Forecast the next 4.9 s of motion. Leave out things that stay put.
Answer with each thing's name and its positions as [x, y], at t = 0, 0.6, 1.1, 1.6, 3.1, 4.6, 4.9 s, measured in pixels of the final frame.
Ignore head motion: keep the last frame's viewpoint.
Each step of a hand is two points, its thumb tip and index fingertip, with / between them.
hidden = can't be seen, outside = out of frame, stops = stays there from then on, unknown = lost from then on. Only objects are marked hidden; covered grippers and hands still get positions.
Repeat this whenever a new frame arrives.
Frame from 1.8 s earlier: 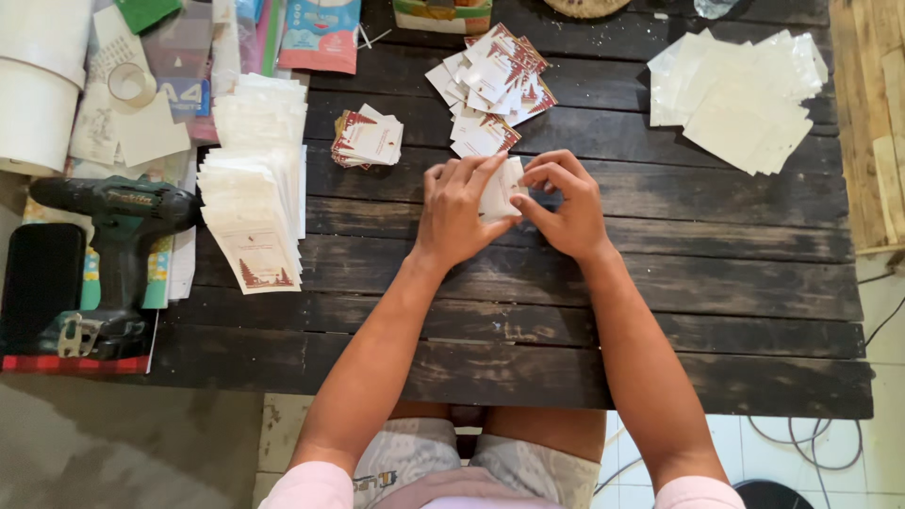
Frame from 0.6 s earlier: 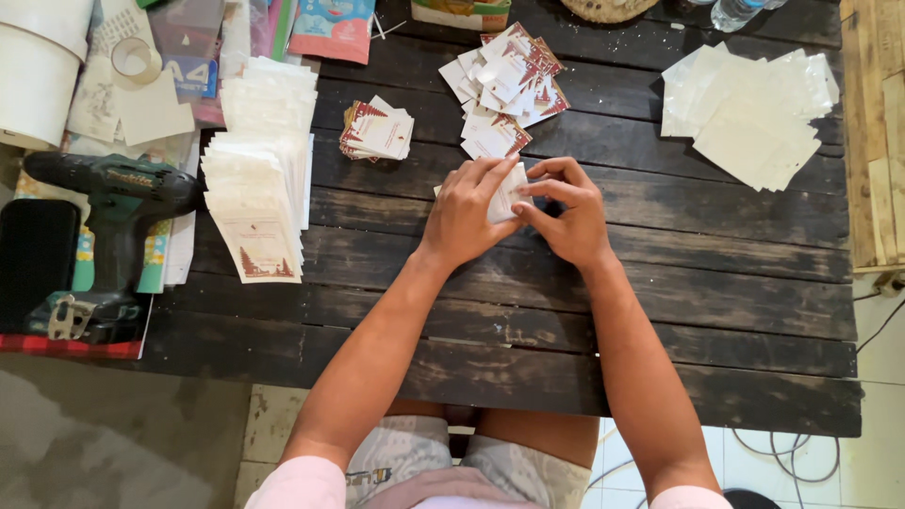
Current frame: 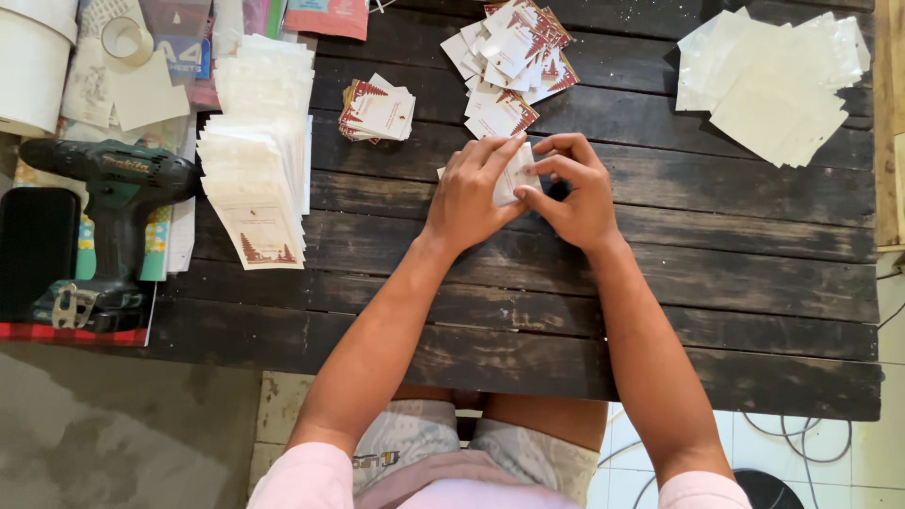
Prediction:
clear pouch with printed card inside: [512, 175] [516, 173] [524, 167] [537, 190] [519, 194] [309, 238] [251, 225]
left hand: [531, 192]/[527, 135] [537, 199]/[520, 118] [532, 200]/[516, 131] [525, 181]/[520, 171] [511, 160]/[506, 170] [357, 241]/[252, 225] [299, 231]/[175, 226]
right hand: [517, 184]/[527, 171] [531, 169]/[528, 164] [526, 173]/[527, 164] [556, 157]/[561, 137] [543, 158]/[542, 164] [500, 186]/[488, 183] [502, 186]/[488, 184]

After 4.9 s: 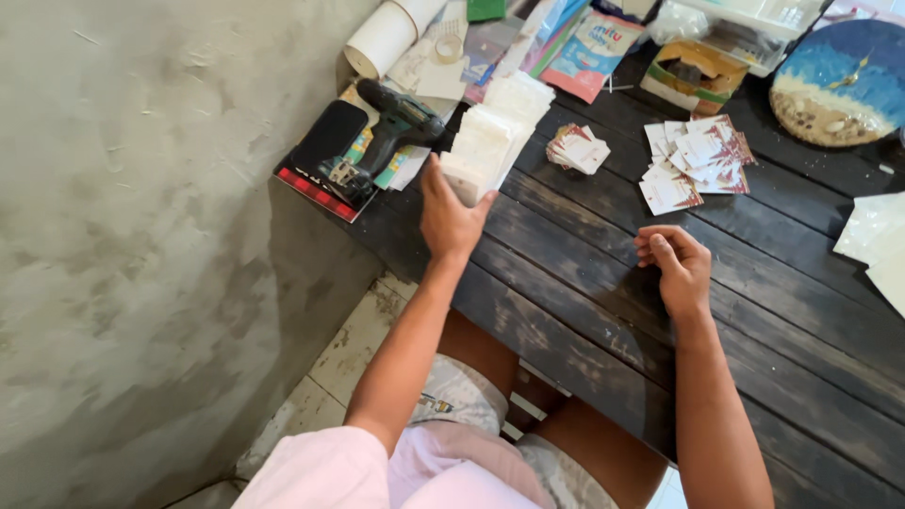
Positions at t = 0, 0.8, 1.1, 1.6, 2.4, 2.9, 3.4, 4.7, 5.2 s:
clear pouch with printed card inside: [464, 180] [472, 161] [463, 180] stops
clear white-backed plastic pouch: outside outside outside outside [758, 204] [685, 198] [684, 217] [685, 223] [675, 212]
white card with red Christmas print: [670, 194] [670, 194] [670, 194] [670, 194] [670, 194] [670, 194] [670, 194] [670, 194] [695, 199]
left hand: [494, 197]/[431, 154] [500, 184]/[443, 134] [577, 209]/[564, 165] [723, 229]/[741, 198] [727, 245]/[718, 190] [685, 218]/[687, 204] [710, 225]/[715, 165] [686, 256]/[710, 199] [688, 235]/[675, 182]
right hand: [657, 236]/[644, 232] [666, 236]/[653, 233] [805, 247]/[810, 241] [895, 305]/outside [758, 224]/[758, 232] [744, 219]/[747, 206] [715, 230]/[709, 236] [713, 230]/[712, 224] [688, 241]/[706, 212]

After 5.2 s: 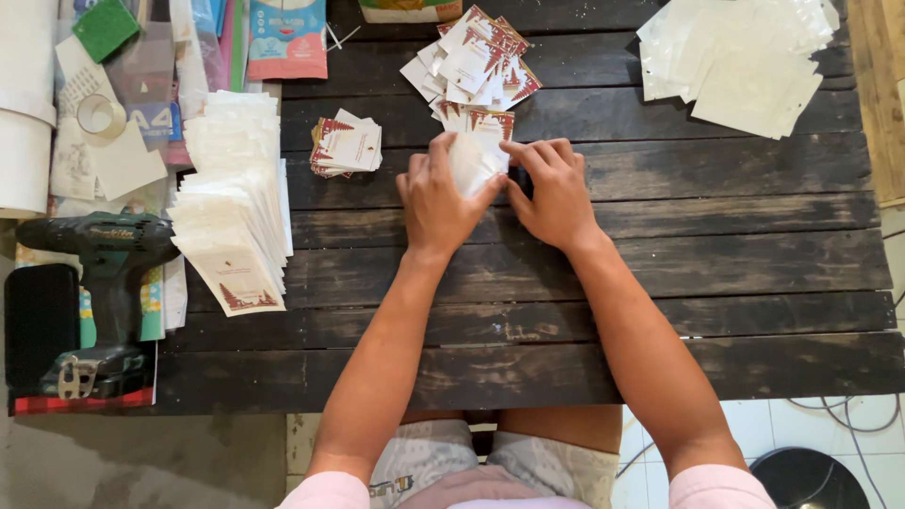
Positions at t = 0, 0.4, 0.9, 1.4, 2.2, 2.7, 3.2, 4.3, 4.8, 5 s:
clear white-backed plastic pouch: [474, 167] [485, 168] [471, 165] [471, 163] [482, 174] [495, 186] [482, 173] [477, 169] [475, 172] [476, 177]
white card with red Christmas print: [488, 130] [506, 134] [504, 135] [506, 136] [529, 148] [520, 158] [541, 139] [534, 155] [525, 167] [524, 171]
left hand: [501, 182]/[454, 135] [521, 193]/[474, 132] [504, 184]/[454, 134] [510, 175]/[456, 127] [518, 206]/[486, 136] [523, 215]/[507, 153] [514, 202]/[483, 130] [497, 201]/[480, 132] [499, 205]/[483, 132] [499, 209]/[490, 137]
right hand: [506, 183]/[503, 147] [519, 162]/[525, 136] [514, 171]/[534, 145] [508, 177]/[537, 133] [558, 140]/[544, 118] [489, 194]/[506, 136] [533, 168]/[556, 107] [527, 172]/[536, 126] [515, 191]/[521, 137] [519, 194]/[518, 143]

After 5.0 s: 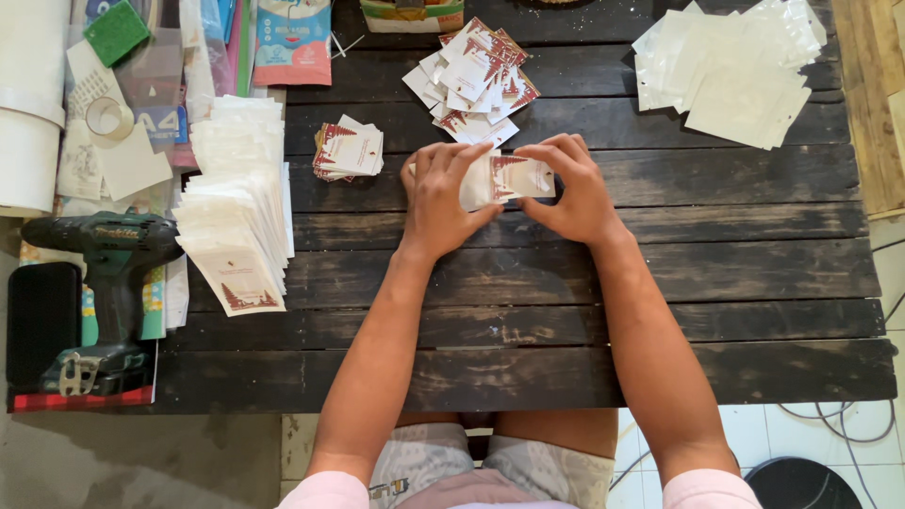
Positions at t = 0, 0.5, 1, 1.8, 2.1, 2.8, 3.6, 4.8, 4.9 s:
clear white-backed plastic pouch: [475, 182] [479, 181] [476, 180] [472, 178] [472, 179] [485, 179] [487, 181] [498, 198] [500, 198]
white card with red Christmas print: [522, 177] [522, 176] [521, 175] [508, 166] [506, 169] [490, 178] [488, 182] [497, 209] [499, 208]
left hand: [497, 214]/[489, 145] [495, 218]/[485, 138] [495, 215]/[487, 141] [497, 210]/[475, 135] [500, 211]/[480, 136] [503, 209]/[491, 139] [505, 203]/[492, 142] [477, 172]/[477, 174] [481, 175]/[479, 174]
right hand: [517, 200]/[516, 150] [520, 200]/[518, 146] [522, 198]/[518, 145] [544, 176]/[547, 134] [535, 168]/[541, 150] [514, 182]/[510, 165] [495, 198]/[493, 176] [518, 167]/[518, 157] [516, 166]/[516, 166]

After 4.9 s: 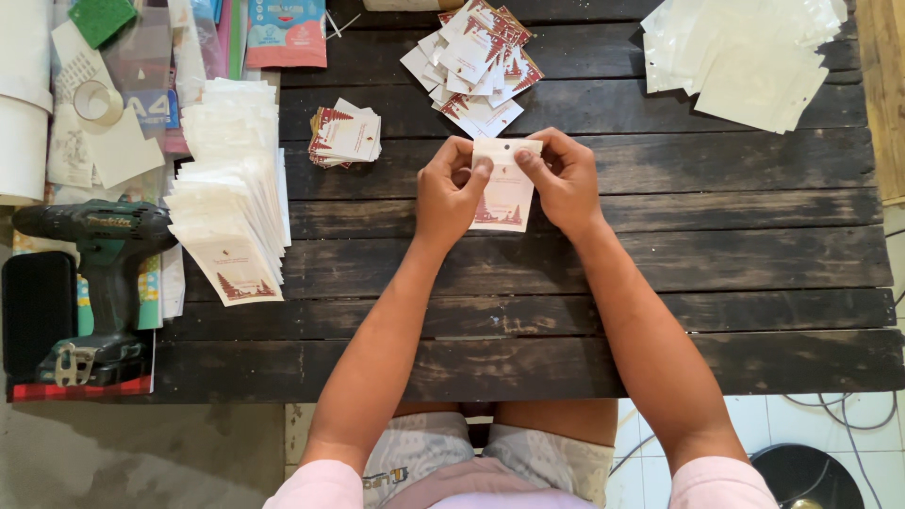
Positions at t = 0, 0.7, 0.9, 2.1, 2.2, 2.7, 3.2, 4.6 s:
clear white-backed plastic pouch: [503, 185] [499, 191] [497, 189] [462, 183] [408, 198] [236, 251] [239, 270] [239, 270]
white card with red Christmas print: [502, 195] [499, 202] [497, 200] [463, 193] [410, 209] [243, 262] [242, 278] [242, 278]
clear white-backed plastic pouch: [755, 89] [755, 89] [755, 89] [755, 89] [755, 89] [755, 89] [755, 89] [653, 99]
left hand: [483, 161]/[481, 160] [477, 149]/[487, 156] [471, 149]/[486, 156] [486, 210]/[414, 156] [432, 224]/[355, 182] [261, 268]/[159, 258] [368, 273]/[326, 242] [518, 170]/[509, 132]
right hand: [520, 151]/[520, 152] [521, 144]/[508, 156] [529, 142]/[514, 166] [530, 142]/[525, 141] [543, 133]/[536, 133] [560, 136]/[551, 137] [746, 131]/[796, 116] [711, 107]/[738, 91]

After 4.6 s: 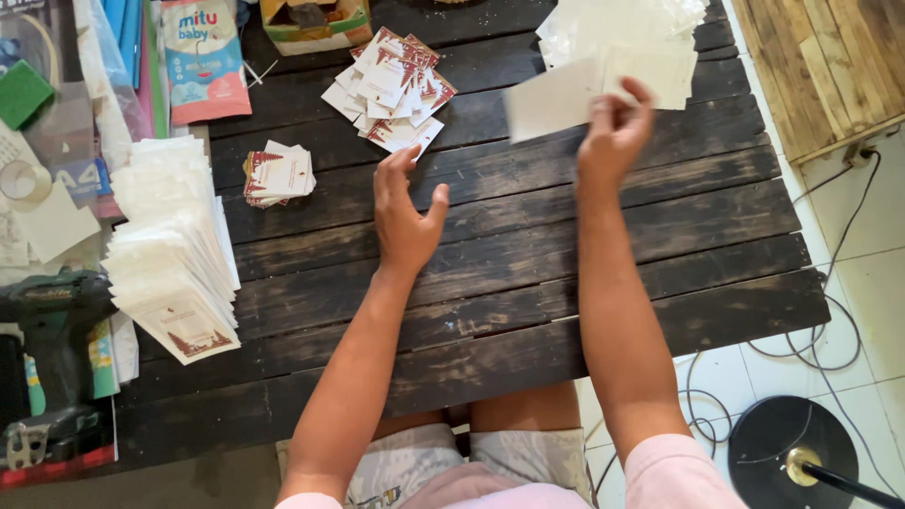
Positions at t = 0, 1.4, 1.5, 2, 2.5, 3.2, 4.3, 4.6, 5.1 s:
clear white-backed plastic pouch: [554, 100] [437, 180] [438, 181] [433, 181] [405, 174] [408, 172] [420, 181] stops
white card with red Christmas print: [397, 134] [397, 134] [397, 134] [397, 134] [397, 134] [423, 132] [458, 146] [442, 155] [449, 151]
left hand: [439, 184]/[421, 150] [462, 199]/[428, 141] [462, 201]/[428, 142] [459, 202]/[425, 144] [431, 187]/[389, 146] [442, 191]/[390, 142] [456, 203]/[410, 147] [454, 207]/[418, 155] [455, 198]/[414, 147]
right hand: [604, 100]/[623, 82] [449, 163]/[454, 171] [457, 156]/[457, 173] [457, 161]/[452, 162] [439, 176]/[436, 129] [446, 147]/[448, 127] [482, 129]/[490, 112] [453, 156]/[457, 123] [448, 177]/[444, 121]

